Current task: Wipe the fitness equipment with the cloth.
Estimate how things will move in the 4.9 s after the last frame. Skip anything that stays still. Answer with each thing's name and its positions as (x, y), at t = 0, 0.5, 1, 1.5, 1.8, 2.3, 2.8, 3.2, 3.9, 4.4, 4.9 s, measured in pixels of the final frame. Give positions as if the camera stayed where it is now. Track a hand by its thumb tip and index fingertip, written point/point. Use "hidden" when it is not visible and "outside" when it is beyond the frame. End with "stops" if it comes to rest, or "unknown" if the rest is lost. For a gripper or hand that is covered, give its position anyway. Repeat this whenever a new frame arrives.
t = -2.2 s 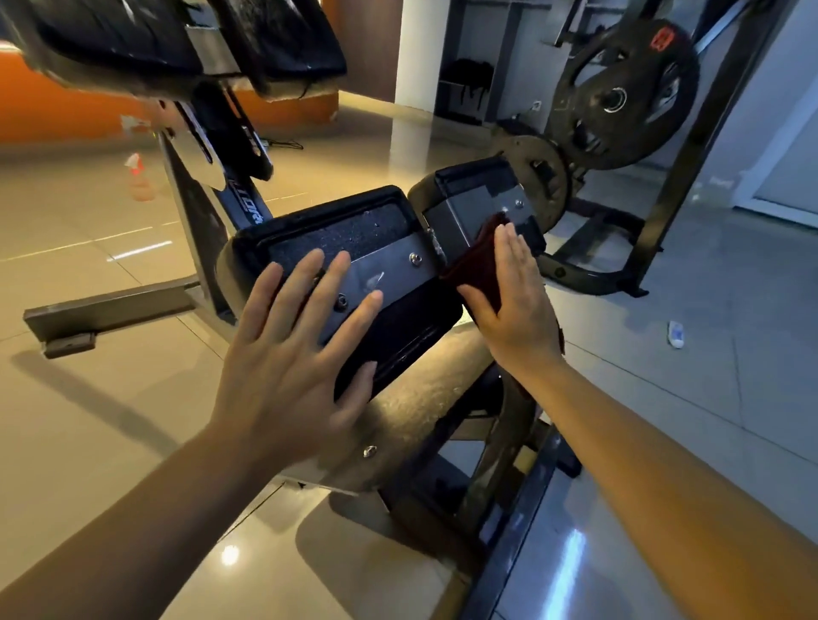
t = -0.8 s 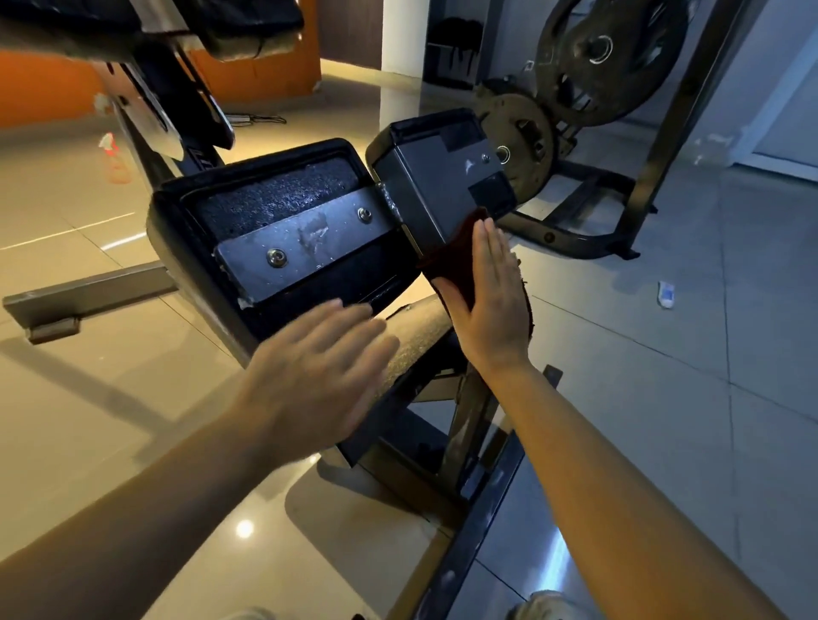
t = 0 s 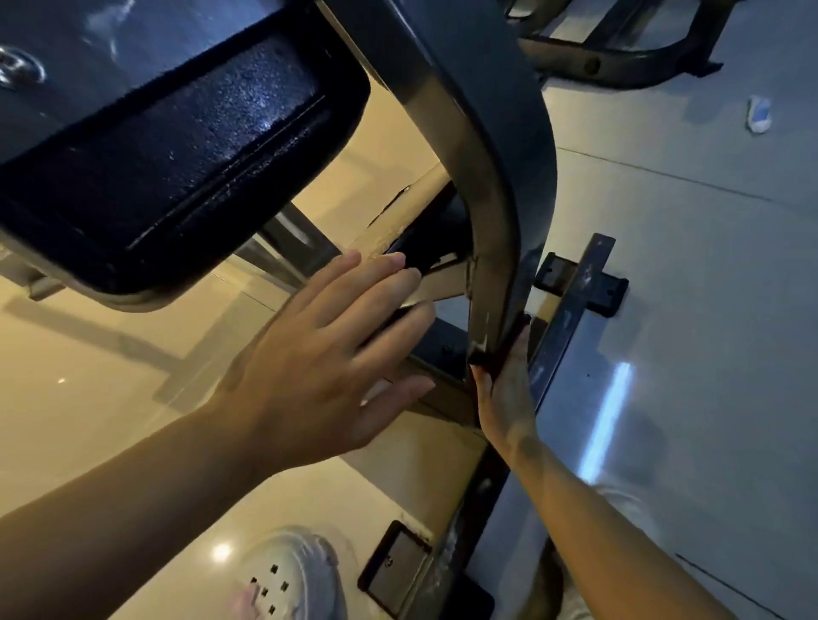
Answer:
dark red cloth: (498, 354) (517, 215) (496, 361) (521, 227) (501, 340) (494, 342) (492, 352) (492, 365) (513, 205) (497, 352) (500, 343)
left hand: (418, 362)/(419, 297) (431, 365)/(427, 299) (433, 381)/(426, 313) (402, 354)/(407, 319) (392, 348)/(405, 310) (393, 349)/(401, 314) (393, 350)/(398, 314) (389, 346)/(404, 308) (394, 349)/(402, 305) (391, 339)/(399, 304) (393, 341)/(401, 303)
right hand: (475, 358)/(525, 316) (480, 215)/(565, 173) (471, 372)/(521, 331) (480, 229)/(568, 176) (471, 337)/(533, 300) (477, 326)/(521, 297) (462, 352)/(533, 310) (463, 363)/(518, 325) (473, 227)/(561, 160) (459, 356)/(534, 316) (485, 356)/(525, 294)

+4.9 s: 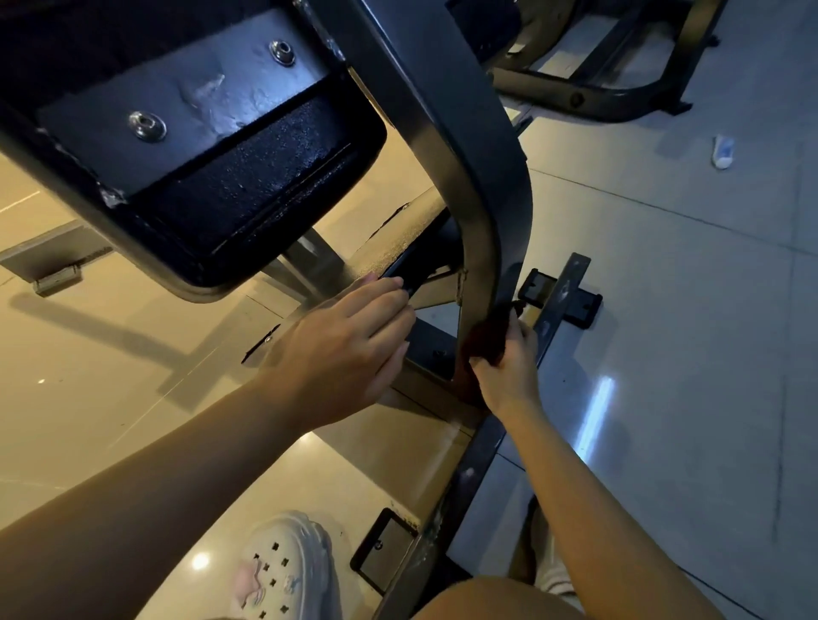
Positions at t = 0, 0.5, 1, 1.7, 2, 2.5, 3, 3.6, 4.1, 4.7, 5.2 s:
dark red cloth: (484, 345) (491, 272) (479, 372) (494, 236) (484, 341) (449, 120) (511, 259) (398, 99) (570, 299) outside (571, 310)
left hand: (397, 334)/(403, 305) (396, 335)/(404, 305) (396, 334)/(403, 303) (397, 334)/(403, 306) (397, 336)/(403, 306) (394, 331)/(397, 298) (407, 335)/(404, 285) (399, 335)/(392, 295) (479, 427)/(457, 326) (623, 508)/(592, 486) (520, 222)/(522, 238)
right hand: (472, 355)/(507, 303) (463, 282)/(527, 233) (453, 371)/(504, 342) (454, 239)/(526, 191) (458, 342)/(515, 299) (411, 151)/(473, 58) (465, 266)/(538, 192) (398, 135)/(417, 31) (552, 217)/(545, 236) (696, 512)/(700, 517) (572, 220)/(552, 202)

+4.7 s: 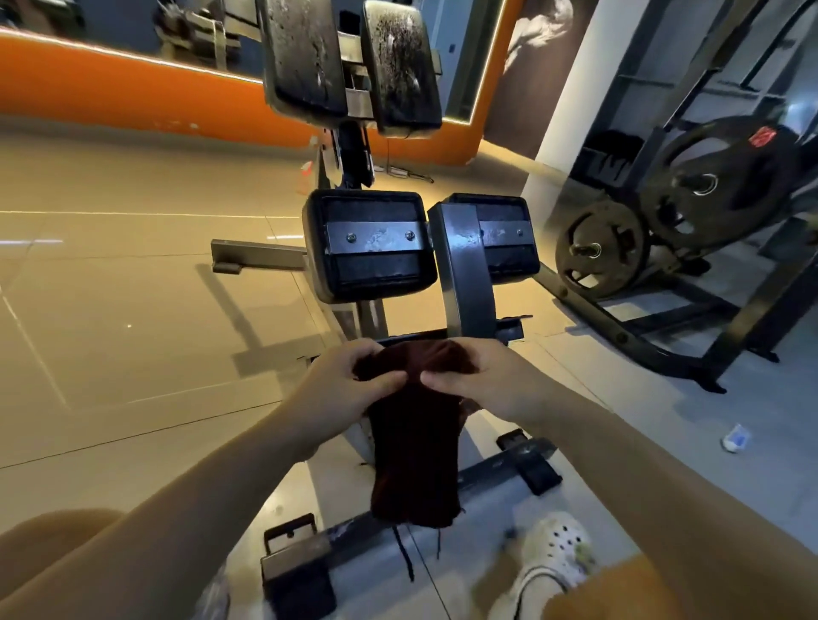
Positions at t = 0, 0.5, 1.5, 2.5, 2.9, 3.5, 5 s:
dark red cloth: (417, 432) (452, 367) (473, 370) (445, 411) (458, 377) (452, 445) (464, 434)
left hand: (405, 369)/(404, 369) (446, 322)/(442, 326) (438, 349)/(431, 333) (412, 389)/(395, 350) (478, 376)/(462, 375) (452, 411)/(457, 402) (433, 437)/(430, 425)
right hand: (419, 373)/(413, 361) (474, 339)/(467, 327) (489, 399)/(462, 387) (461, 435)/(450, 413) (465, 398)/(461, 375) (455, 415)/(448, 411) (470, 405)/(465, 404)

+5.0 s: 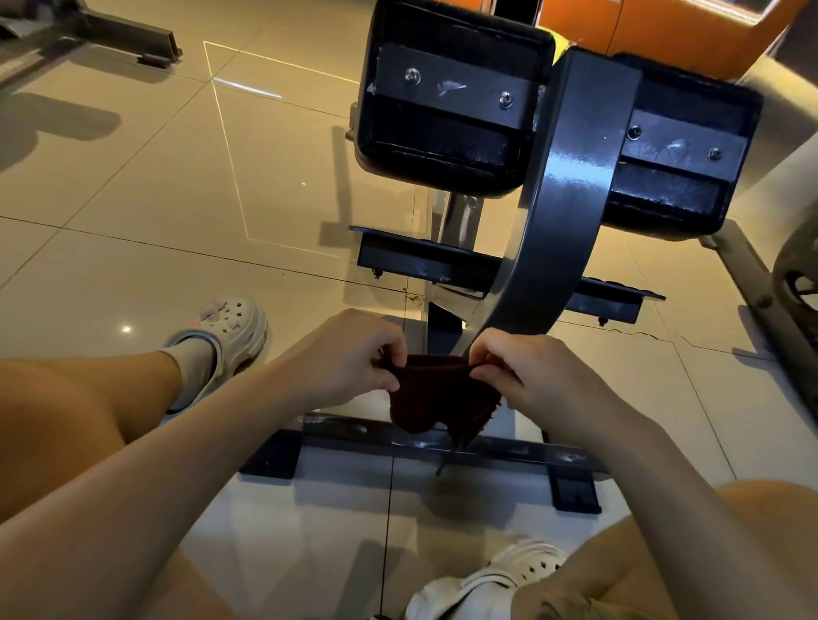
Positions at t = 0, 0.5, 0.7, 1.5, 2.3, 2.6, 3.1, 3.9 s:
dark red cloth: (441, 396) (434, 357) (481, 337) (455, 326) (439, 358) (452, 340) (440, 372) (479, 318)
left hand: (401, 378)/(406, 363) (414, 296)/(410, 296) (461, 288)/(455, 281) (467, 334)/(462, 310) (442, 356)/(442, 362) (475, 348)/(463, 318) (437, 365)/(452, 378) (486, 333)/(480, 292)
right hand: (468, 366)/(464, 362) (479, 338)/(468, 318) (500, 317)/(495, 298) (497, 315)/(484, 282) (493, 317)/(482, 277) (495, 314)/(486, 277) (495, 317)/(484, 281) (570, 375)/(526, 305)

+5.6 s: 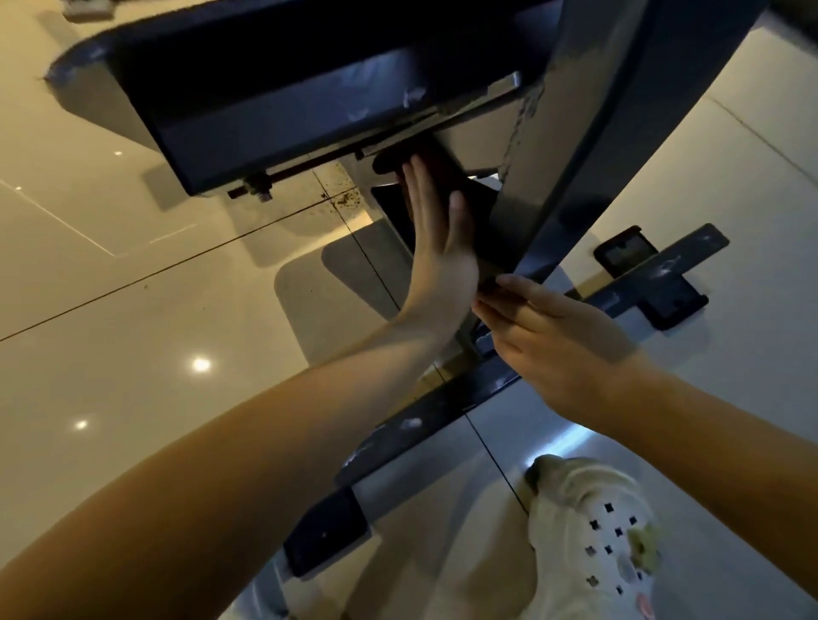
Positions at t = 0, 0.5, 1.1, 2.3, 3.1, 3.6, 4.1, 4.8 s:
dark red cloth: (447, 185) (425, 219) (409, 243) (452, 263) (449, 262) (433, 225) (463, 265) (441, 285)

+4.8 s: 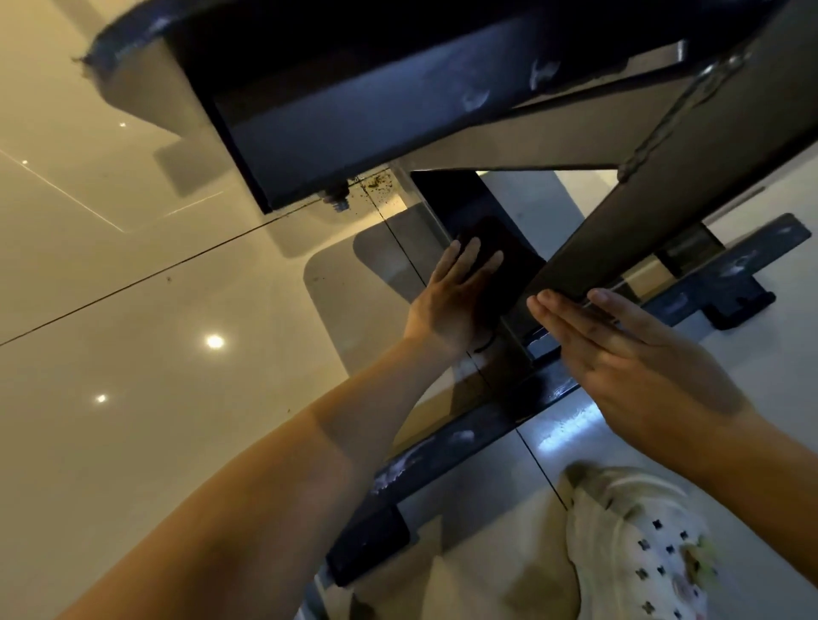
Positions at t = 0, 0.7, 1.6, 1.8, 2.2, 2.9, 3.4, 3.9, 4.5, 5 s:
dark red cloth: (488, 281) (481, 262) (486, 265) (452, 225) (457, 223) (466, 212) (488, 249) (468, 220) (455, 208) (497, 276)
left hand: (483, 300)/(493, 249) (501, 289)/(452, 247) (503, 279)/(459, 258) (473, 245)/(425, 223) (492, 258)/(431, 223) (480, 232)/(454, 206) (481, 233)/(451, 239) (470, 212)/(437, 202) (446, 193)/(439, 190) (490, 283)/(475, 256)
right hand: (568, 356)/(559, 310) (584, 360)/(561, 305) (577, 352)/(561, 310) (572, 358)/(555, 302) (589, 362)/(553, 307) (583, 358)/(554, 306) (590, 363)/(560, 301) (574, 359)/(567, 304) (583, 354)/(561, 300) (575, 355)/(553, 306)

